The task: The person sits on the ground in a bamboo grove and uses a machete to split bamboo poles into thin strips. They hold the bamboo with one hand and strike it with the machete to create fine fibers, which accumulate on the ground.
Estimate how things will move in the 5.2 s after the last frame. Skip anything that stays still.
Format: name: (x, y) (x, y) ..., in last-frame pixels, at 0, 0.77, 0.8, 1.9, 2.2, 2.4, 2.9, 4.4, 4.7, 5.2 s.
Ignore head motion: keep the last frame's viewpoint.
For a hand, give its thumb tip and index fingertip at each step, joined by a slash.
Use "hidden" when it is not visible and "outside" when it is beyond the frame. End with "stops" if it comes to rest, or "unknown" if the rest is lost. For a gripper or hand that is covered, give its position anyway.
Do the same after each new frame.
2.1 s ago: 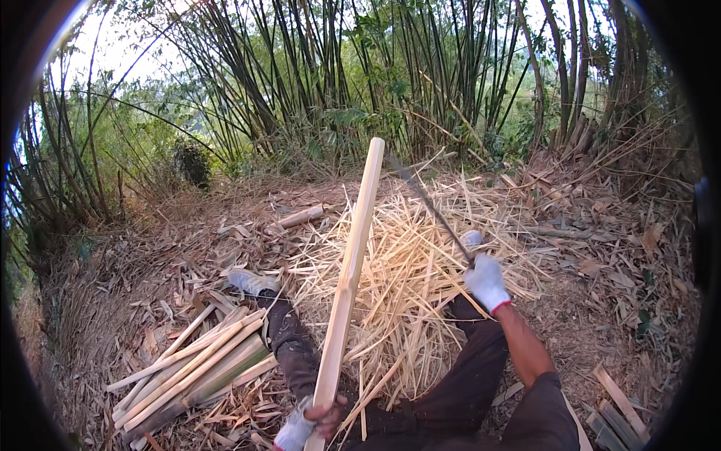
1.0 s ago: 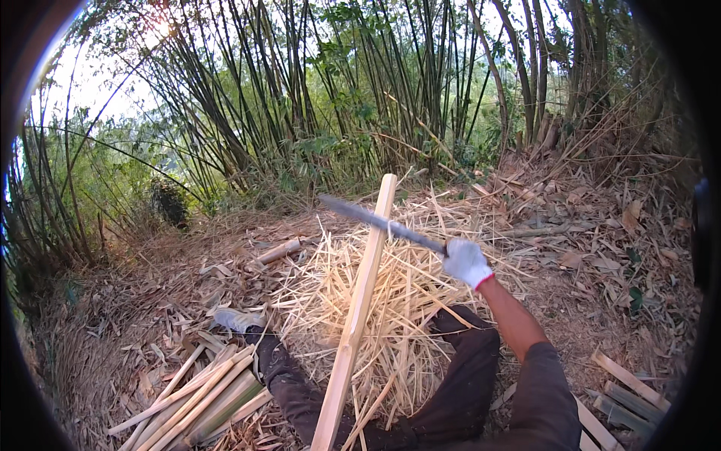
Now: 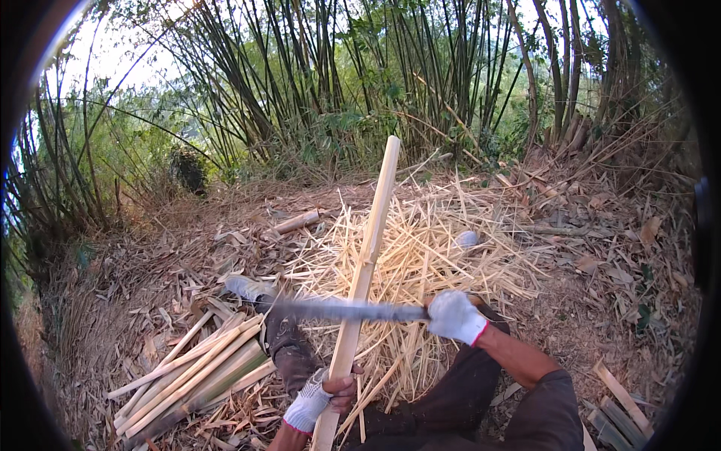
long pale bamboo slat: (356, 301) (353, 313) (358, 315) (358, 312) (363, 311) (367, 317) (368, 318) (369, 312) (375, 315) (378, 317)
machete: (370, 312) (391, 254) (413, 222) (393, 263) (394, 266) (418, 223) (416, 227) (437, 196) (454, 179) (486, 191)
left hand: (349, 378)/(360, 370) (335, 405)/(347, 398) (335, 411)/(346, 403) (337, 410)/(340, 400) (336, 418)/(339, 407) (334, 421)/(332, 422) (322, 427)/(322, 427) (330, 419)/(334, 414) (330, 415)/(332, 412) (325, 422)/(326, 420)
right hand: (428, 318)/(435, 309) (444, 266)/(448, 262) (452, 249)/(456, 246) (443, 284)/(446, 281) (444, 280)/(449, 277) (461, 253)/(465, 251) (463, 247)/(468, 242) (473, 234)/(478, 230) (487, 219)/(490, 218) (492, 228)/(495, 229)

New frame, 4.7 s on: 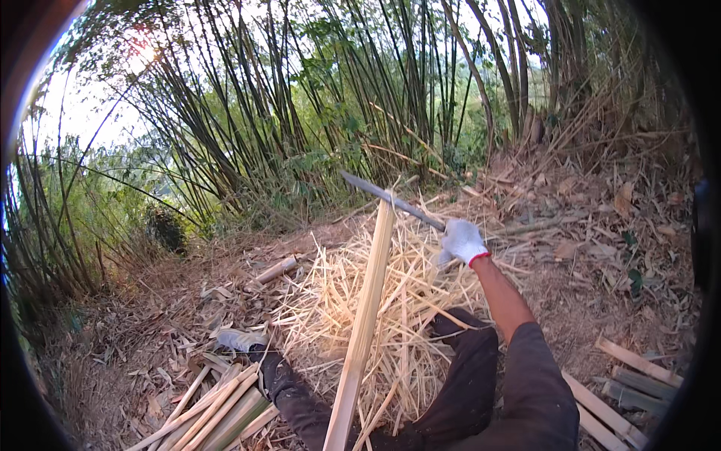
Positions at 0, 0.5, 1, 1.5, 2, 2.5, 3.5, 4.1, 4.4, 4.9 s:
long pale bamboo slat: (358, 350) (361, 352) (362, 352) (375, 356) (361, 360) (371, 350) (331, 351) (328, 345) (329, 349) (338, 356)
machete: (408, 209) (441, 212) (397, 252) (405, 232) (411, 214) (395, 230) (351, 294) (348, 340) (349, 329) (378, 263)
left hand: (336, 449)/(338, 446) outside outside outside outside/(376, 443) (373, 450)/(380, 439) (339, 389)/(343, 384) (337, 378)/(338, 380) (336, 386)/(340, 388) (339, 417)/(339, 425)
right hand: (446, 238)/(449, 236) (453, 245)/(457, 245) (442, 282)/(448, 277) (439, 257)/(445, 257) (424, 267)/(427, 265) (392, 278)/(392, 277) (398, 316)/(402, 306) (406, 335)/(409, 327) (406, 332)/(408, 323) (419, 283)/(425, 280)

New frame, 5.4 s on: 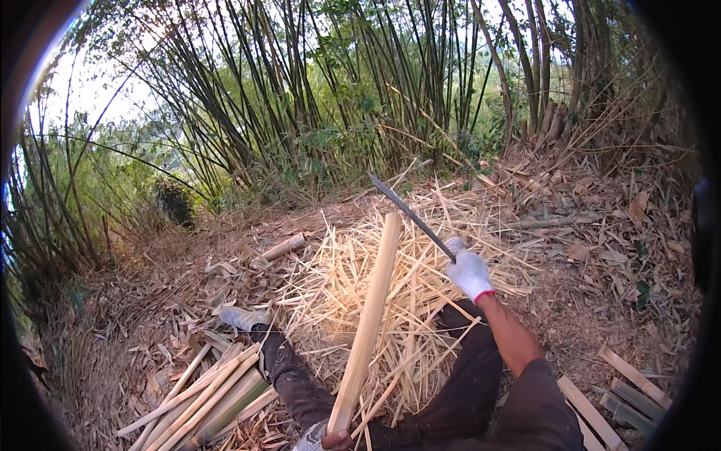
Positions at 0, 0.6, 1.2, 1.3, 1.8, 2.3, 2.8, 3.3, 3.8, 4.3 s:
long pale bamboo slat: (360, 352) (360, 350) (348, 336) (349, 332) (361, 343) (365, 342) (359, 340) (372, 345) (360, 343) (364, 350)
machete: (426, 229) (399, 262) (401, 275) (375, 322) (416, 243) (456, 224) (390, 291) (419, 250) (451, 246) (412, 268)
left hand: (336, 434)/(337, 429) (345, 425)/(347, 423) (324, 416)/(343, 412) (324, 411)/(345, 409) (338, 426)/(343, 435) (335, 433)/(336, 442) (353, 406)/(347, 418) (358, 416)/(357, 425) (341, 422)/(337, 429) (350, 421)/(337, 405)
right hand: (452, 264)/(456, 262) (444, 287)/(450, 282) (443, 306)/(447, 301) (433, 321)/(439, 315) (455, 272)/(462, 270) (469, 261)/(474, 260) (442, 303)/(449, 299) (459, 282)/(465, 277) (468, 280)/(473, 280) (452, 295)/(456, 291)

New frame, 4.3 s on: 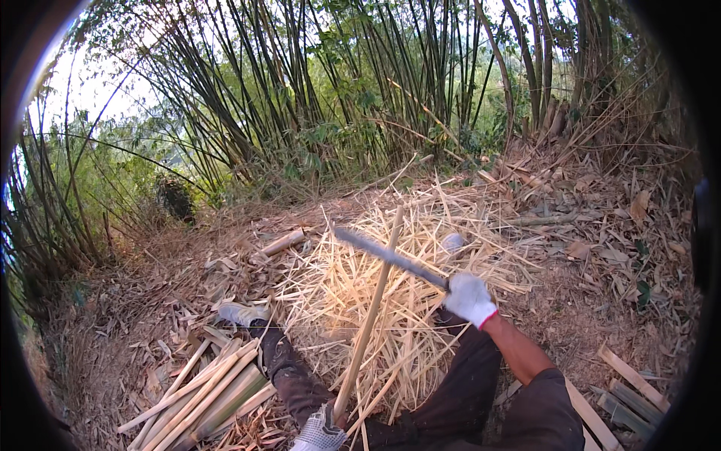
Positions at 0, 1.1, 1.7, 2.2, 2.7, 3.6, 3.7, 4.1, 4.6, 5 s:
long pale bamboo slat: (359, 347) (359, 351) (358, 353) (357, 359) (355, 355) (351, 351) (353, 352) (346, 342) (348, 343) (350, 348)
machete: (408, 265) (399, 277) (398, 282) (448, 222) (409, 262) (419, 249) (450, 222) (381, 309) (406, 250) (431, 216)
left hand: (345, 418)/(332, 402) (341, 425)/(337, 418) (332, 439)/(323, 413) (331, 438)/(329, 428) (341, 429)/(342, 424) (334, 429)/(335, 430) (330, 433)/(335, 431) (323, 419)/(340, 413) (326, 423)/(333, 424) (327, 436)/(335, 435)
right hand: (448, 292)/(452, 288) (440, 307)/(446, 302) (446, 297)/(451, 293) (468, 265)/(473, 266) (450, 289)/(453, 285) (455, 275)/(459, 274) (471, 258)/(475, 259) (439, 319)/(443, 310) (449, 279)/(453, 274) (460, 250)/(461, 250)

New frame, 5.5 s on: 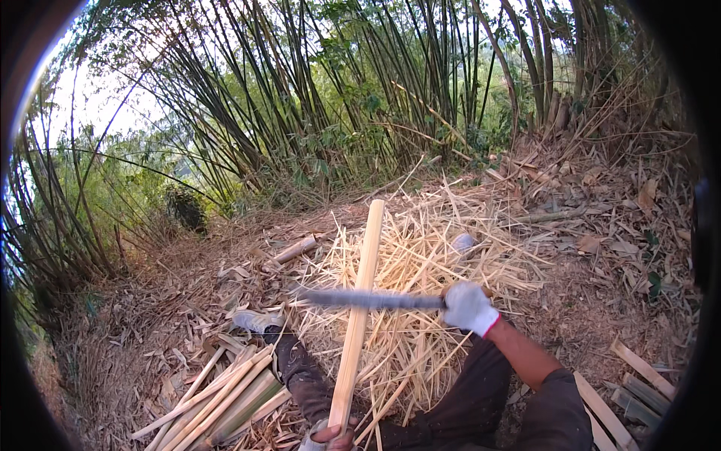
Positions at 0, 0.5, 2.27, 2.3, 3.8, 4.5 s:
long pale bamboo slat: (351, 343) (360, 355) (345, 371) (348, 370) (350, 362) (354, 352)
machete: (392, 301) (447, 210) (418, 351) (419, 351) (424, 348) (422, 355)
left hand: (339, 428)/(347, 429) (335, 441)/(341, 442) (321, 328)/(336, 326) (322, 328)/(337, 325) (359, 339)/(363, 337) (321, 422)/(304, 418)
right hand: (447, 310)/(453, 303) (468, 247)/(469, 247) (429, 386)/(433, 382) (429, 386)/(432, 382) (435, 381)/(437, 374) (431, 391)/(437, 384)

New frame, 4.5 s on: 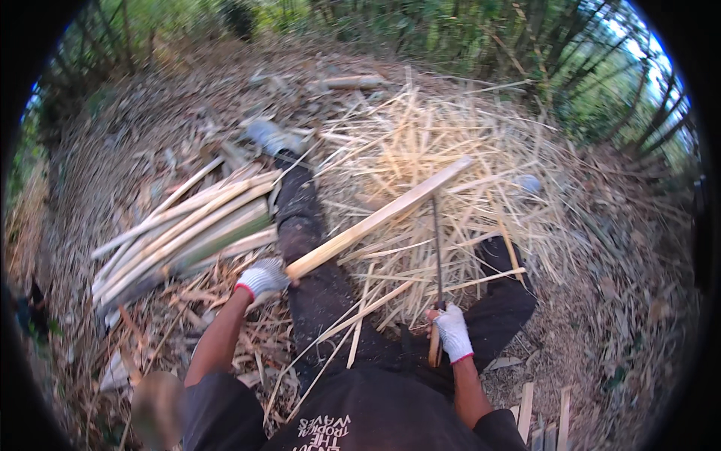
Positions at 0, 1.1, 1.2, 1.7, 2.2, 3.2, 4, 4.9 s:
long pale bamboo slat: (372, 222) (404, 195) (403, 197) (408, 196) (408, 205) (344, 200) (387, 192) (381, 195)
machete: (438, 268) (434, 183) (449, 170) (420, 202) (495, 137) (578, 162) (394, 197) (452, 131)
left hand: (298, 287)/(280, 273) (393, 257)/(393, 247) (388, 259)/(390, 251) (377, 270)/(383, 263) (349, 312)/(354, 299) (288, 318)/(294, 311) (374, 267)/(368, 251) (337, 314)/(328, 303)
right hand: (427, 312)/(433, 307) (478, 236)/(485, 233) (488, 232)/(494, 232) (482, 242)/(488, 238) (523, 194)/(529, 195) (567, 196)/(566, 202) (465, 235)/(473, 227) (484, 194)/(493, 193)

